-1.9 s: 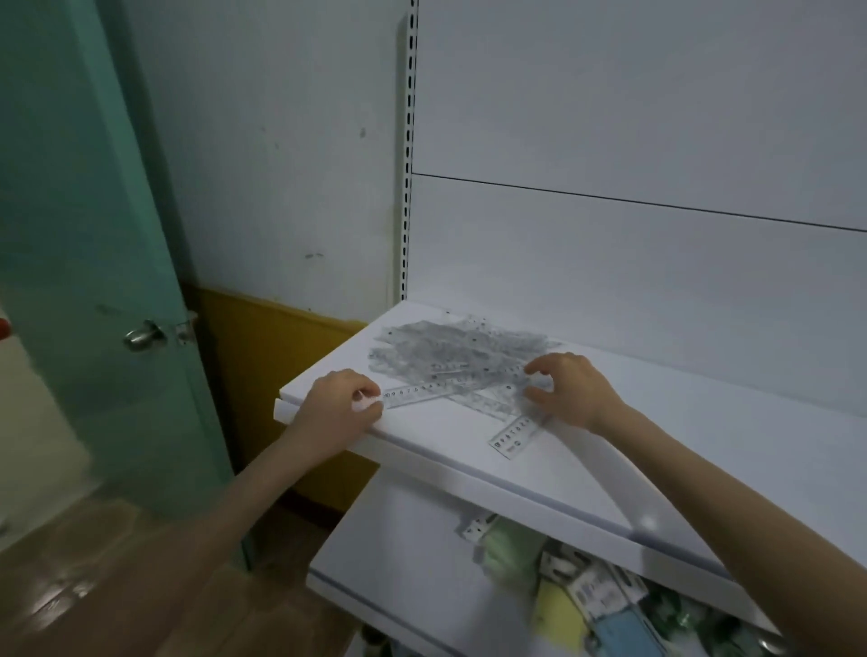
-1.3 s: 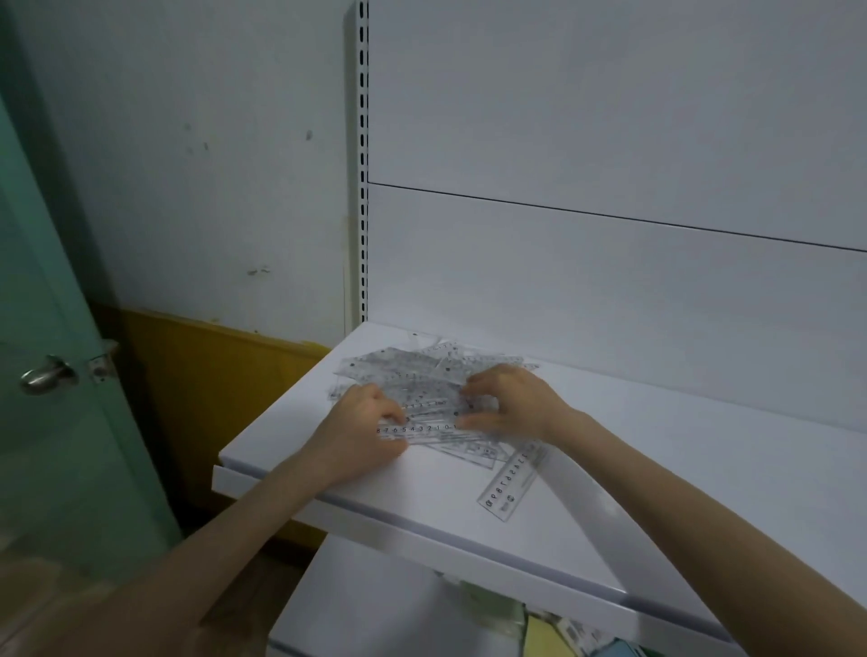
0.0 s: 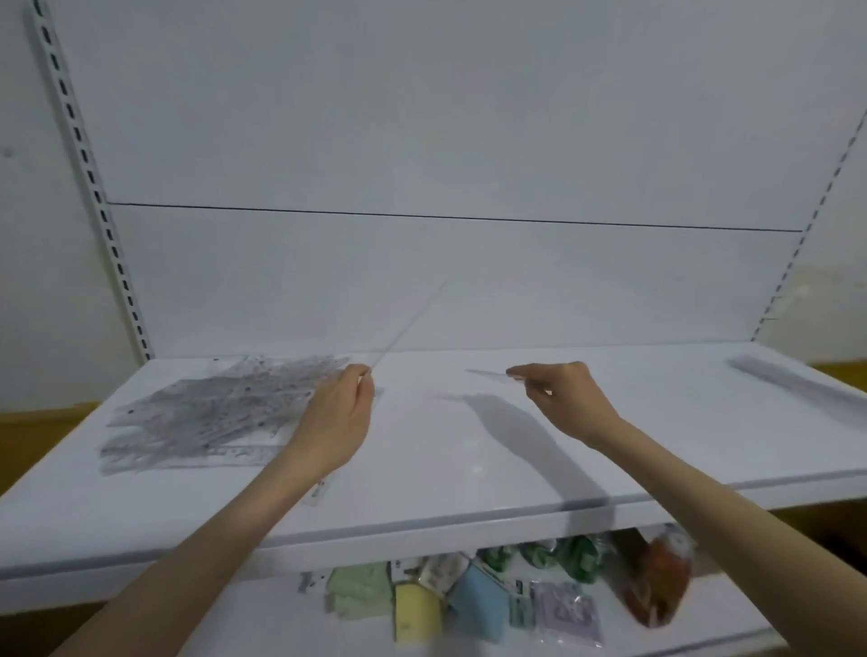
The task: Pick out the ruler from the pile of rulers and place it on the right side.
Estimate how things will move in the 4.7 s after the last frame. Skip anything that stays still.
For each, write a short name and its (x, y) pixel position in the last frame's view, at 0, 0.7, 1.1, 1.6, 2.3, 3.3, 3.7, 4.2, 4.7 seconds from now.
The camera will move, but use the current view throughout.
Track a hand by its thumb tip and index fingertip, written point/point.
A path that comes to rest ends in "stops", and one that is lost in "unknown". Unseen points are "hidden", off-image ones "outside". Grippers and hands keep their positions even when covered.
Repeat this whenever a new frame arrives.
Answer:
clear straight ruler: (405, 329) (467, 385) (628, 431) outside (838, 387) hidden hidden hidden hidden
clear set square: (496, 375) (483, 428) stops
left hand: (364, 370)/(370, 383) (430, 423)/(430, 395) (586, 439)/(599, 415) (853, 416)/(853, 390) (730, 393)/(730, 385) outside/(190, 636) outside/(8, 638) (165, 438)/(175, 422) (241, 432)/(231, 385)
right hand: (536, 384)/(512, 375) (525, 412)/(528, 363) (677, 441)/(653, 396) outside outside/(862, 403) (416, 456)/(396, 458) (345, 449)/(330, 437) (276, 424)/(281, 380) (280, 401)/(279, 404)

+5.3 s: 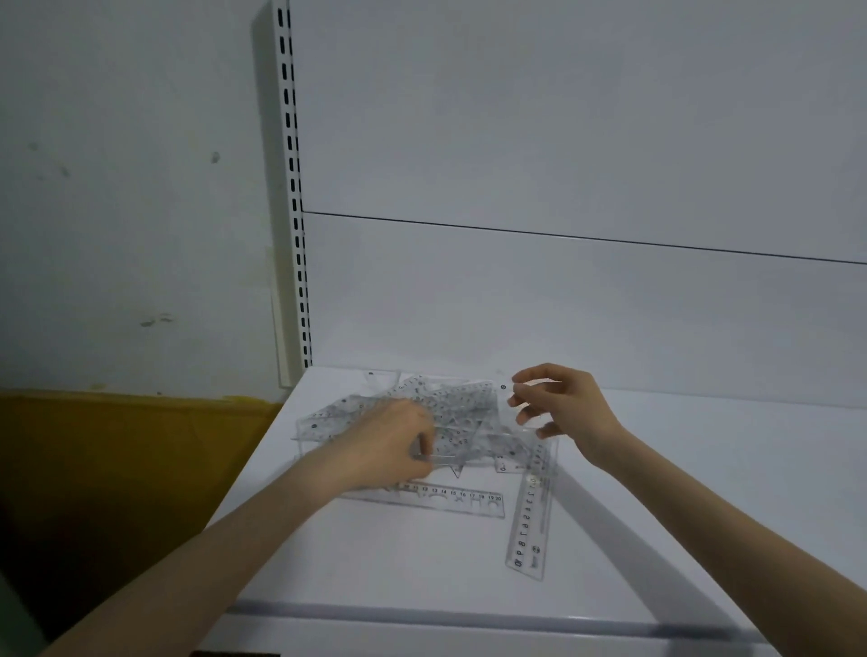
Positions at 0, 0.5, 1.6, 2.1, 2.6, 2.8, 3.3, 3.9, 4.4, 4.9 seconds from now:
clear set square: (507, 397) (559, 396) (664, 484) stops
clear set square: (436, 436) (463, 363) (580, 474) outside outside outside outside outside stops
left hand: (436, 458)/(433, 452) (434, 381)/(440, 387) (566, 494)/(575, 449) outside outside outside (822, 503)/(854, 508) (593, 545)/(577, 525) (363, 495)/(362, 479) (408, 443)/(383, 402)
right hand: (516, 387)/(515, 385) (581, 409)/(569, 399) (708, 495)/(680, 462) outside outside outside outside (748, 492)/(706, 472) (499, 449)/(479, 420) (430, 421)/(453, 439)

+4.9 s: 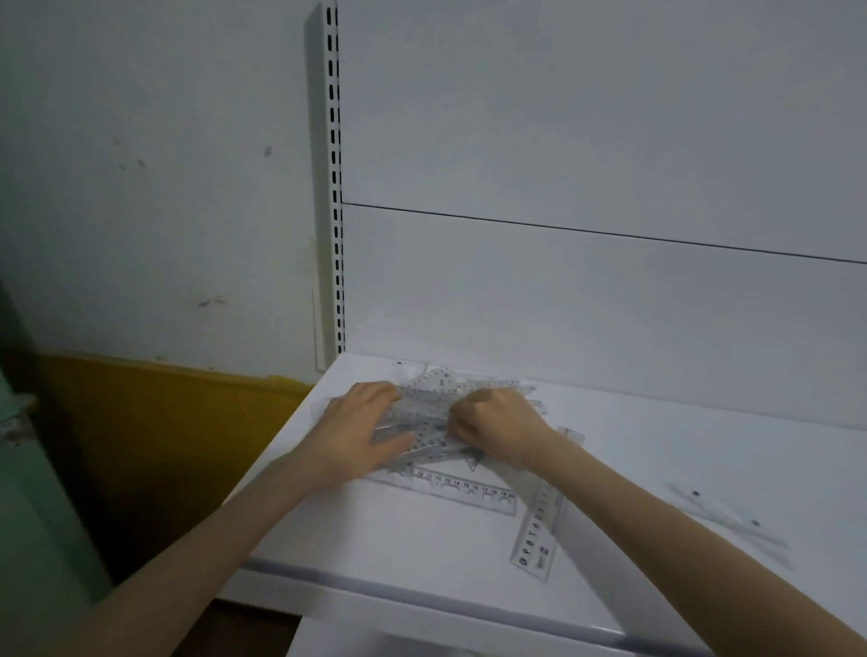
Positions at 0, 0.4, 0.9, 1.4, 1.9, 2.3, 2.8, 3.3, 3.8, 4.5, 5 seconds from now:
clear straight ruler: hidden (493, 369) (535, 380) (617, 406) outside outside outside outside outside hidden hidden
clear set square with printed scale: hidden hidden (473, 430) (541, 420) (769, 510) (770, 528) (763, 522) stops
left hand: (424, 431)/(406, 389) (462, 449)/(443, 397) (466, 449)/(472, 415) (527, 434)/(544, 401) (766, 532)/(756, 482) (747, 520)/(724, 447) (679, 475)/(686, 459) outside outside outside (549, 621)/(547, 598)
right hand: (451, 412)/(473, 432) (545, 406)/(538, 388) (587, 397)/(556, 375) (665, 443)/(632, 392) outside outside outside outside outside outside (654, 502)/(623, 482)

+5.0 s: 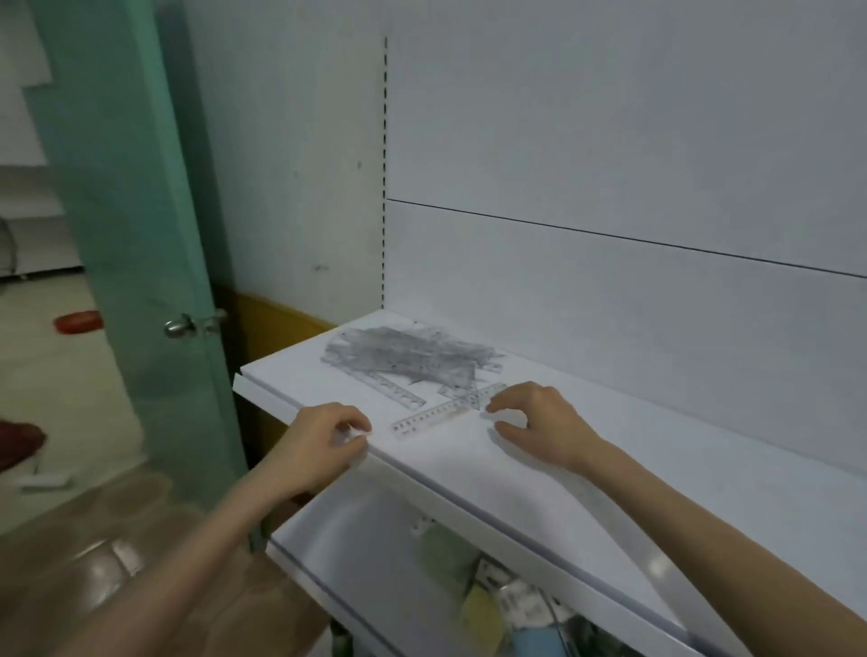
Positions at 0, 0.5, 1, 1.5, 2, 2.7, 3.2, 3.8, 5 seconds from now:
clear set square with printed scale: hidden hidden hidden (435, 340) (510, 351) (580, 453) stops
clear set square: hidden hidden hidden (389, 339) (451, 338) (526, 393) (603, 484) outside outside
left hand: (368, 438)/(374, 429) (353, 358)/(359, 339) (371, 365)/(380, 347) (377, 345)/(385, 326) (427, 342)/(430, 323) (498, 390)/(507, 373) (566, 469)/(578, 451) (807, 565)/(821, 551) (514, 448)/(521, 439)
right hand: (498, 419)/(488, 405) (392, 367)/(405, 337) (390, 359)/(408, 366) (451, 339)/(444, 334) (536, 366)/(533, 361) (611, 471)/(596, 466) (587, 491)/(613, 446) outside (636, 460)/(615, 433)

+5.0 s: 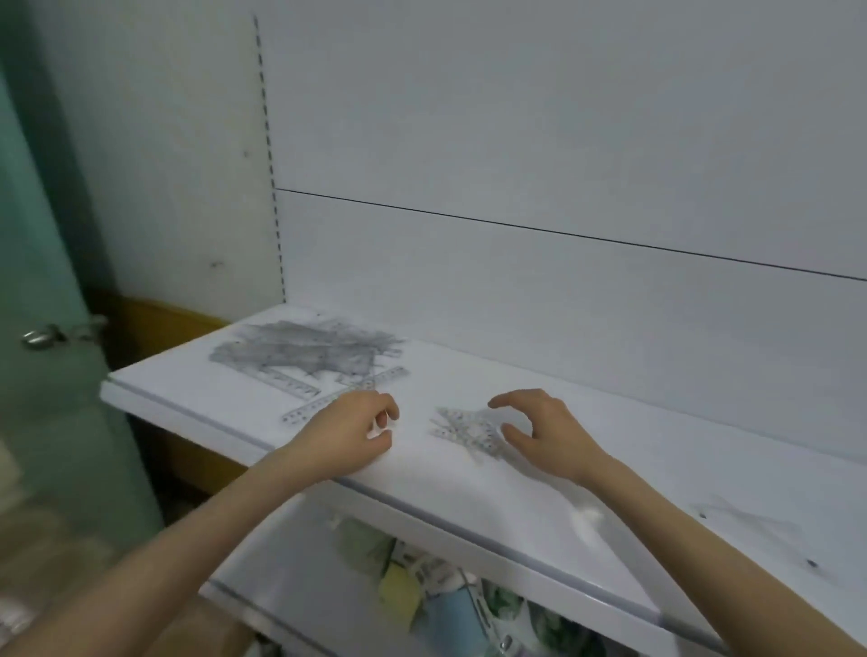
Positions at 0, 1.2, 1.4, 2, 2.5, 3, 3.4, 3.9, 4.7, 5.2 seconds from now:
clear set square with printed scale: hidden hidden (323, 337) (341, 329) (371, 328) (488, 382) (457, 419) stops
clear set square: hidden hidden hidden (305, 344) (303, 314) (391, 309) (383, 355) (399, 395) (741, 505) (725, 512)
left hand: (394, 424)/(402, 415) (255, 368)/(273, 362) (261, 363)/(265, 361) (278, 359)/(277, 362) (289, 309)/(304, 313) (388, 311)/(386, 323) (416, 333)/(415, 338) (452, 391)/(442, 394) (624, 448)/(627, 453) (590, 420)/(592, 418)
right hand: (504, 422)/(488, 400) (305, 325)/(324, 343) (320, 328)/(326, 332) (348, 331)/(343, 332) (381, 336)/(373, 332) (508, 396)/(496, 385) (471, 429)/(471, 421) (477, 391)/(487, 352) (827, 518)/(799, 506) (798, 473)/(774, 457)

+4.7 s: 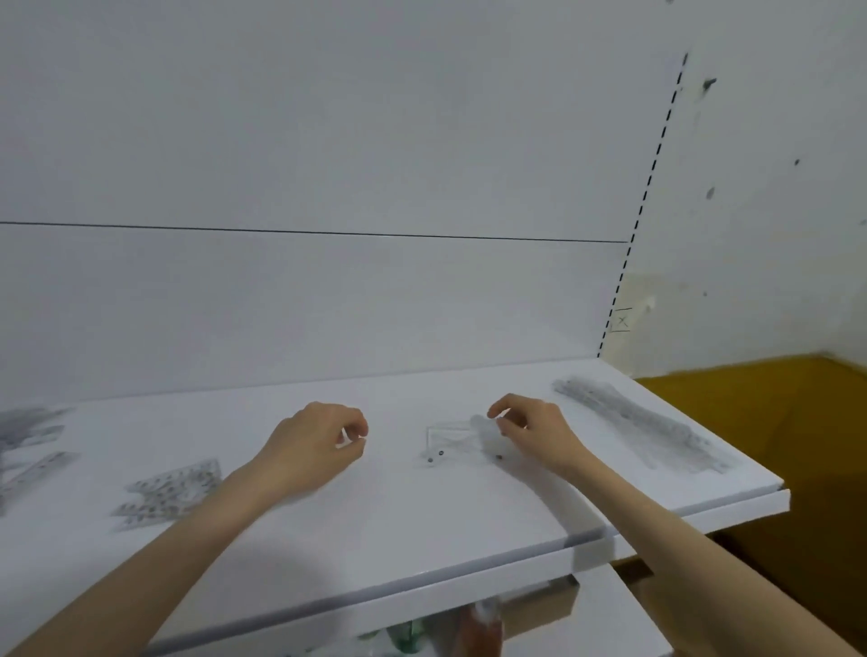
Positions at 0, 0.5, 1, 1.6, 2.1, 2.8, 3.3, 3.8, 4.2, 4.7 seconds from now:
clear straight ruler: hidden hidden hidden hidden outside (23, 427) (5, 410) outside outside (151, 428)
left hand: (361, 434)/(366, 436) (324, 421)/(330, 416) outside outside outside outside outside outside outside (28, 424)/(46, 426)
right hand: (505, 420)/(490, 420) (485, 394)/(470, 388) (148, 422)/(124, 422) outside outside (103, 418)/(81, 430) (96, 429)/(76, 430) (86, 429)/(64, 428) (74, 440)/(62, 433) (217, 453)/(211, 442)

